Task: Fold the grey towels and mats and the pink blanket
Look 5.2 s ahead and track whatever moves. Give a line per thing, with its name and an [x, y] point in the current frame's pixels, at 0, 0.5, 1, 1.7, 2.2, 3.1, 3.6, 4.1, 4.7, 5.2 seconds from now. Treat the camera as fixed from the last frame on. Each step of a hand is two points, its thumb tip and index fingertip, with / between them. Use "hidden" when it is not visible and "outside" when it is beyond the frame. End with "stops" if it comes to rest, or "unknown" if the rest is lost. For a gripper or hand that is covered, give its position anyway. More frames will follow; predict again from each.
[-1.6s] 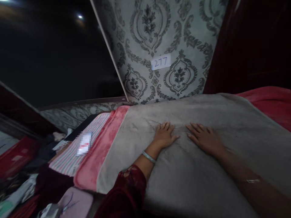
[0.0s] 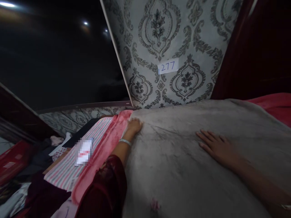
left hand: [143, 123]/[140, 121] [158, 131]/[154, 124] [157, 130]/[155, 124] [156, 129]/[156, 123] [156, 127]/[152, 122] [130, 138]/[129, 133] [158, 148]/[155, 136] [144, 141]/[139, 134] [131, 138]/[127, 134] [141, 136]/[138, 131]
right hand: [199, 144]/[196, 133] [199, 142]/[195, 133] [197, 139]/[194, 131] [220, 121]/[219, 116] [267, 127]/[270, 124] [241, 144]/[237, 134] [241, 145]/[237, 134] [241, 144]/[236, 134] [238, 143]/[234, 134] [237, 142]/[234, 132]

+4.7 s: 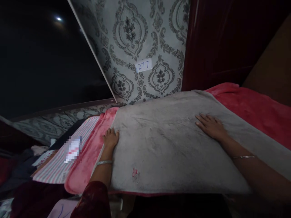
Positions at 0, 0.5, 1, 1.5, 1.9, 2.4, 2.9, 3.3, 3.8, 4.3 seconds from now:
grey towel with small pink embroidery: [167, 135] [167, 135] [167, 135] [167, 128] [167, 126] [168, 122] [167, 123] [167, 124] [169, 124] [168, 130]
left hand: [117, 131]/[113, 129] [125, 128]/[123, 125] [168, 129]/[166, 120] [167, 128]/[165, 119] [166, 129]/[165, 120] [164, 130]/[166, 121] [165, 130]/[165, 121] [167, 129]/[165, 120] stops
right hand: [197, 123]/[196, 117] [196, 122]/[195, 116] [195, 121]/[194, 114] [220, 112]/[222, 109] [225, 106]/[225, 106] [212, 97]/[215, 99] [216, 99]/[217, 101] [224, 103]/[224, 106] [228, 105]/[231, 109] [247, 112]/[247, 117]

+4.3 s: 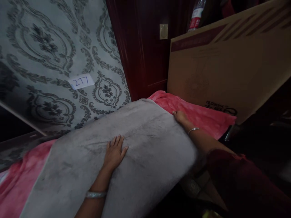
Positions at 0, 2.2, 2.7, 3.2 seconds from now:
grey towel with small pink embroidery: [122, 153] [132, 152] [131, 151] [124, 151]
left hand: [125, 146]/[123, 137] outside [40, 183]/[38, 182] [38, 185]/[33, 180]

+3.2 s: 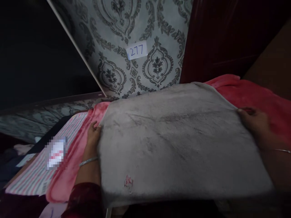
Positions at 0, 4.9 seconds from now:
left hand: [101, 126]/[98, 122] [110, 126]/[107, 122]

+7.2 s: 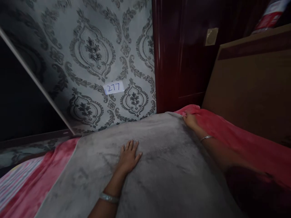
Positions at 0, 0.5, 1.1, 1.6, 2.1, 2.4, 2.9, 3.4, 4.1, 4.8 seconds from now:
grey towel with small pink embroidery: [146, 165] [149, 164] [149, 164] [149, 164] [149, 164] [149, 164] [149, 164] [147, 160] [147, 157] [153, 161]
left hand: [140, 153]/[137, 143] [141, 153]/[138, 143] [141, 154]/[138, 144] [142, 154]/[139, 144] [139, 153]/[137, 142] [138, 148]/[137, 140] [98, 141]/[93, 138] [84, 143]/[85, 143] [83, 138]/[83, 135] [104, 138]/[104, 137]
right hand: [182, 116]/[183, 112] [172, 114]/[170, 112] [178, 115]/[174, 113] [153, 130]/[150, 126] [142, 137]/[140, 132] [140, 142]/[138, 136] stops

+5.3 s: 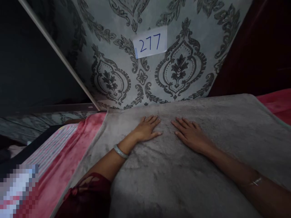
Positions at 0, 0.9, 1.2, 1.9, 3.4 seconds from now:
grey towel with small pink embroidery: [184, 156] [184, 156] [184, 156] [184, 156] [177, 159]
left hand: [159, 131]/[160, 119] [142, 147]/[140, 132] [117, 153]/[115, 140] [90, 164]/[92, 152] [80, 165]/[84, 153]
right hand: [175, 131]/[172, 122] [176, 132]/[172, 123] [176, 132]/[172, 124] [163, 189]/[156, 163] outside

